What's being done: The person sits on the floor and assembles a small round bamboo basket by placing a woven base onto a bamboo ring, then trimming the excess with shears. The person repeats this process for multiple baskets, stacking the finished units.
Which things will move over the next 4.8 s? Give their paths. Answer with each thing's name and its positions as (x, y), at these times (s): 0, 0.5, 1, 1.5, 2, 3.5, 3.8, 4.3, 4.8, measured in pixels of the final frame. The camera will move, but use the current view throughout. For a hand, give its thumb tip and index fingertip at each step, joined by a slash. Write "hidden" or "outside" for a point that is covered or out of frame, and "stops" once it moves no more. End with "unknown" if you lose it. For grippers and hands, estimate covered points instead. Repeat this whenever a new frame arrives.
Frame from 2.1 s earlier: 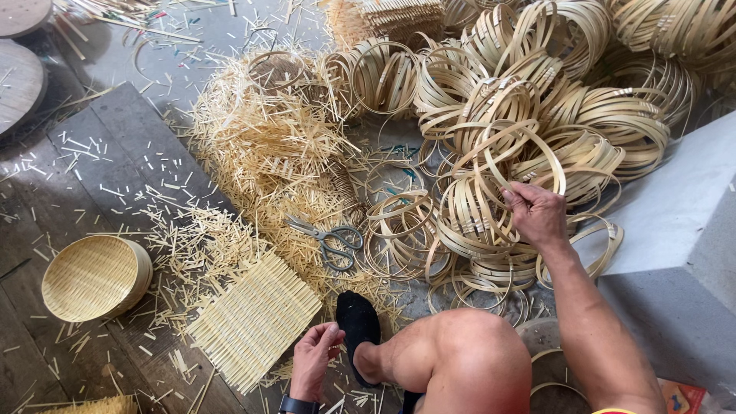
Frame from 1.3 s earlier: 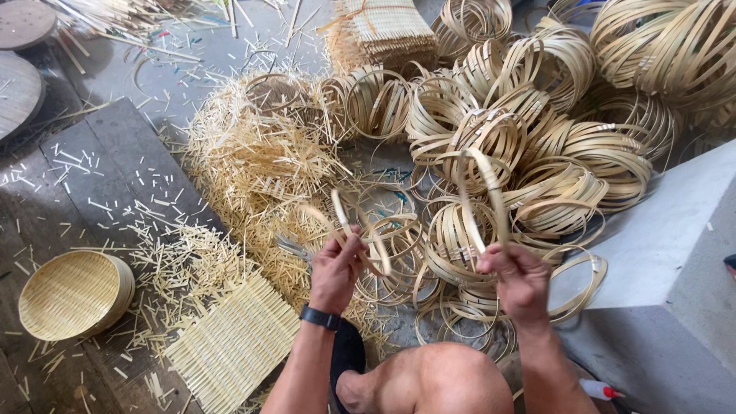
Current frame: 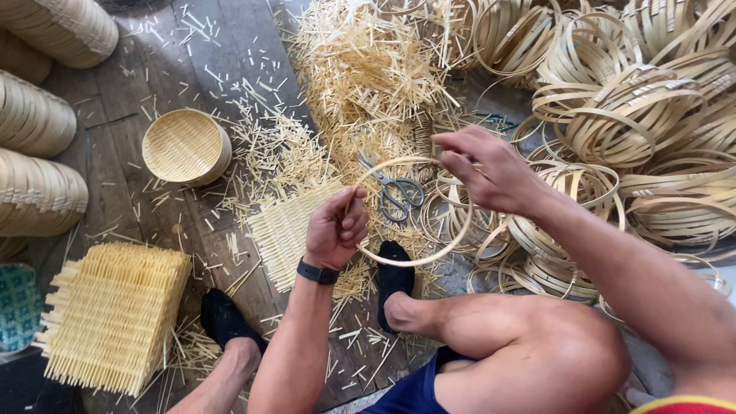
thin bamboo ring: (412, 212) (365, 218) (365, 241) (323, 207) (334, 234) (322, 234) (322, 237) (319, 238) (330, 234)
woven bamboo mat: (293, 233) (293, 233) (293, 233) (293, 233) (293, 233) (293, 233) (293, 233) (293, 233) (313, 226)
left hand: (343, 188)/(364, 193) (303, 202)/(313, 218) (317, 209)/(324, 230) (263, 220)/(281, 238) (272, 214)/(278, 233) (289, 250)/(283, 248) (291, 252)/(283, 250) (303, 212)/(301, 206) (311, 197)/(310, 198)
right hand: (442, 159)/(438, 140) (377, 145)/(405, 163) (358, 179)/(377, 200) (377, 168)/(356, 189) (364, 179)/(365, 205) (352, 214)/(354, 211) (352, 215)/(354, 211) (346, 229)/(353, 232) (342, 273)/(346, 283)

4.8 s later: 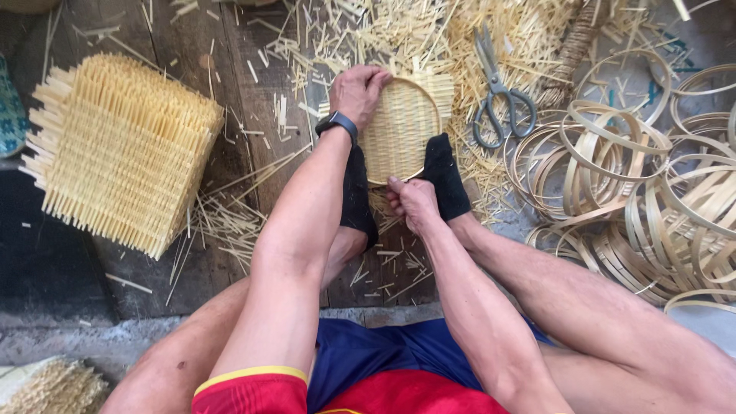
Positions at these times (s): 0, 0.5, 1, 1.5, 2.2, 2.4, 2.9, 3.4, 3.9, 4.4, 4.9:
woven bamboo mat: (393, 130) (391, 128) (393, 127) (383, 133) (386, 138) (388, 143) (390, 144) (412, 109) (427, 121) (438, 140) (436, 166)
round wooden mold with knob: hidden hidden hidden hidden hidden hidden hidden (413, 107) (379, 130) (390, 137) (393, 143)
gray metal shears: (498, 92) (498, 92) (498, 92) (498, 92) (498, 92) (498, 92) (498, 92) (498, 92) (481, 104) (498, 125) (458, 137)
left hand: (388, 73)/(384, 71) (388, 74)/(382, 73) (384, 72)/(381, 72) (375, 80)/(370, 83) (374, 86)/(354, 68) (335, 107)/(329, 111) (344, 125)/(324, 117) (395, 124)/(403, 117) (404, 150)/(360, 109) (401, 167)/(405, 113) (411, 167)/(385, 114)
right hand: (391, 178)/(390, 190) (390, 174)/(386, 187) (389, 176)/(393, 188) (431, 126)/(427, 131) (388, 56)/(384, 62) (347, 97)/(369, 101) (384, 68)/(390, 65) (623, 110)/(623, 112) (481, 140)/(497, 118) (473, 141)/(494, 152) (465, 149)/(481, 141)

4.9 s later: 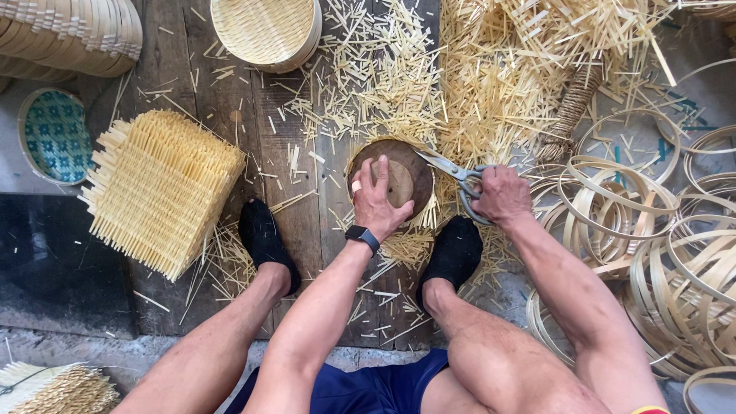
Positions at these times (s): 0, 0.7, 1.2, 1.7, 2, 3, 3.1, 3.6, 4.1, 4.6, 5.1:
woven bamboo mat: (434, 205) (407, 235) hidden hidden hidden hidden hidden hidden hidden hidden hidden
round wooden mold with knob: (391, 181) (393, 186) (392, 188) (391, 190) (389, 194) (381, 193) (381, 193) (381, 193) (382, 192) (393, 196) (404, 200)
gray metal shears: (459, 176) (453, 169) (460, 170) (461, 166) (450, 171) (445, 169) (447, 171) (451, 171) (442, 167) (492, 141) (492, 135)
left hand: (410, 204)/(382, 154) (391, 222)/(405, 167) (397, 217)/(400, 163) (411, 211)/(376, 160) (405, 221)/(387, 163) (404, 221)/(385, 167) (408, 216)/(380, 166) (406, 215)/(379, 168) (406, 224)/(401, 175) (403, 185)/(380, 153) (407, 157)/(398, 155)
right hand: (471, 186)/(488, 179) (469, 176)/(488, 174) (473, 178)/(492, 171) (474, 181)/(497, 167) (475, 176)/(483, 170) (474, 168)/(482, 169) (473, 170)/(484, 168) (466, 177)/(483, 165) (459, 179)/(477, 165) (481, 168)/(511, 162) (431, 184)/(437, 184)

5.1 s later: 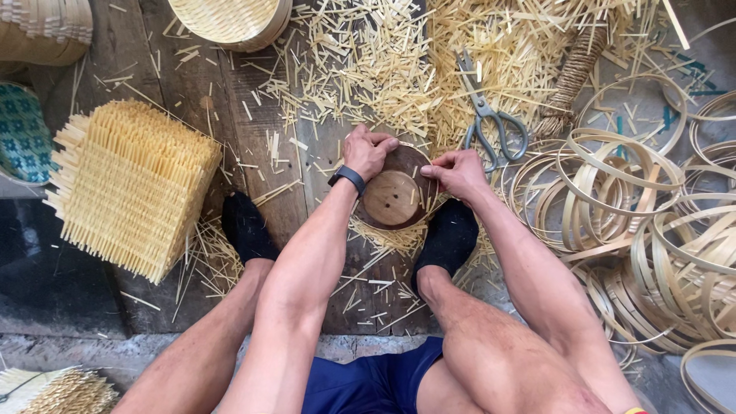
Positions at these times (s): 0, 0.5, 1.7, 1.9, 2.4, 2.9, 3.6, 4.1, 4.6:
thin bamboo ring: (394, 185) (392, 183) (387, 174) (381, 174) (387, 159) (350, 162) outside outside outside
woven bamboo mat: hidden hidden hidden hidden hidden (352, 162) outside outside outside
round wooden mold with knob: (394, 187) (392, 184) (387, 174) (383, 177) (397, 164) (456, 180) (451, 200) (447, 194) (384, 157)
left hand: (396, 139)/(386, 137) (351, 169)/(346, 172) (376, 208)/(362, 194) (360, 203)/(344, 170) (367, 158)/(371, 140) (340, 150)/(322, 138) (240, 48)/(256, 37) (239, 40)/(254, 27) (230, 151)/(148, 102)
right hand: (422, 168)/(429, 167) (429, 189)/(433, 184) (424, 192)/(425, 193) (411, 193)/(441, 152) (388, 198)/(421, 152) (481, 197)/(466, 170) (477, 216)/(463, 189) (472, 209)/(461, 181) (400, 164)/(396, 155)

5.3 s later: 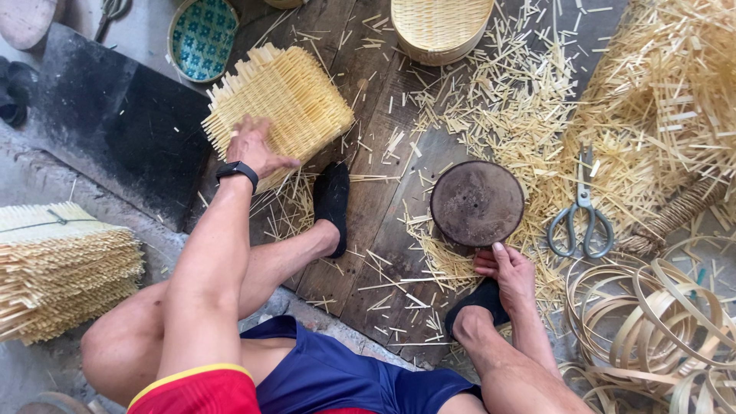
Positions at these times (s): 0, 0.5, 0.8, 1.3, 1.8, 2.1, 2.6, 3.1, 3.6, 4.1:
woven bamboo mat: (278, 112) (268, 107) (273, 113) (254, 84) (238, 54) (473, 180) (483, 210) (500, 217) stops
thin bamboo ring: hidden hidden hidden hidden hidden hidden hidden hidden (725, 315) (584, 286)
left hand: (292, 166)/(265, 120) (225, 132)/(215, 127) (222, 138)/(214, 134) (195, 92)/(193, 89) (163, 60)/(153, 59) (405, 163)/(399, 139) (437, 193)/(429, 171) (451, 189)/(428, 156) (508, 183)/(510, 182) (519, 211)/(538, 220)
right hand: (498, 244)/(487, 245) (503, 249)/(494, 244) (505, 248)/(496, 243) (507, 249)/(498, 245) (512, 252)/(502, 248) (579, 244)/(546, 232) (517, 239)/(524, 234) (642, 271)/(666, 268) (673, 341)/(660, 330) (664, 258)/(675, 254)

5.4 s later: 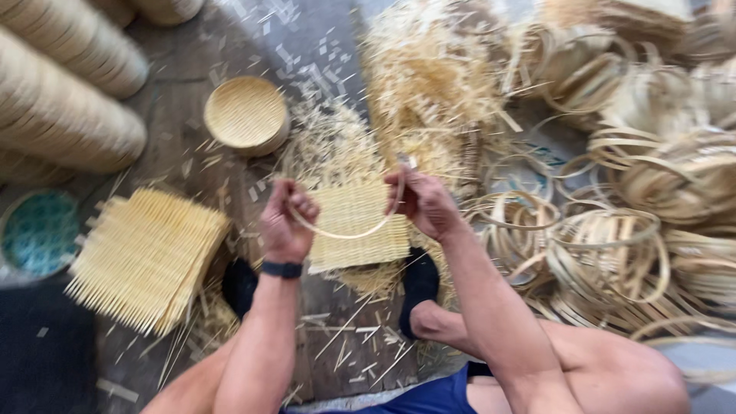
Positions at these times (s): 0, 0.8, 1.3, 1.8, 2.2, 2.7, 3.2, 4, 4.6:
thin bamboo ring: (344, 182) (356, 245) (362, 220) (348, 205) (357, 225) (357, 224) (358, 229) (363, 226) (366, 221)
left hand: (272, 180)/(287, 188) (322, 204)/(320, 220) (300, 205)/(312, 227) (295, 212)/(299, 202) (321, 231)/(317, 227) (320, 228)/(314, 225) (322, 233)/(315, 230) (359, 188)/(358, 182) (355, 184)/(355, 185)
right hand: (407, 166)/(388, 178) (384, 195)/(398, 218) (405, 175)/(403, 197) (389, 200)/(394, 194) (391, 217)/(391, 210) (393, 217)/(395, 213) (394, 223)/(397, 217) (363, 257)/(369, 255) (361, 261)/(361, 274)

